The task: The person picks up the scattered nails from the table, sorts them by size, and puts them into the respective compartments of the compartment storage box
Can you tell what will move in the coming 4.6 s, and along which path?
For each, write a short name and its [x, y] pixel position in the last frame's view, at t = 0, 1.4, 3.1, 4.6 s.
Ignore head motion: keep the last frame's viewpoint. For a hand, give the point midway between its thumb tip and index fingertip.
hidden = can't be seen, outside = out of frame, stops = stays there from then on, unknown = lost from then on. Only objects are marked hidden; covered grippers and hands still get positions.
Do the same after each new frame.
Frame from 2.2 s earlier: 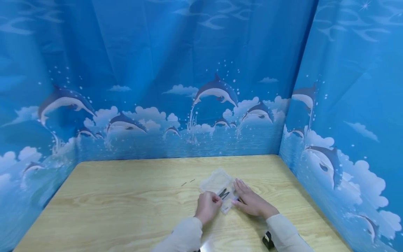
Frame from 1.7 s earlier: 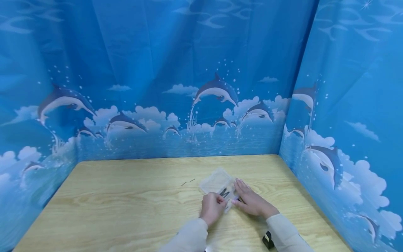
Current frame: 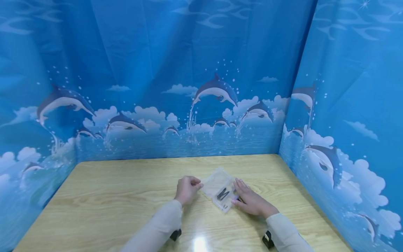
small dark nail: hidden [184, 183] hidden [226, 200]
left hand: [201, 184] [181, 186] [202, 186] [225, 202]

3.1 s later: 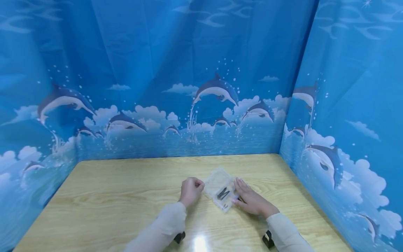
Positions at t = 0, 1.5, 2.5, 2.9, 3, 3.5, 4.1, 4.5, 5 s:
left hand: [203, 186] [225, 201] [226, 203] [216, 189] [210, 184] [191, 181] stops

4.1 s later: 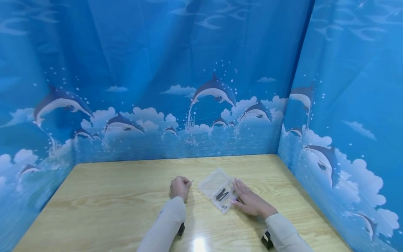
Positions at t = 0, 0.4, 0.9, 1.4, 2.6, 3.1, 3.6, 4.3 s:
left hand: [190, 184] [189, 183] [188, 184] [188, 184] [218, 192] [223, 203] [223, 205] unknown

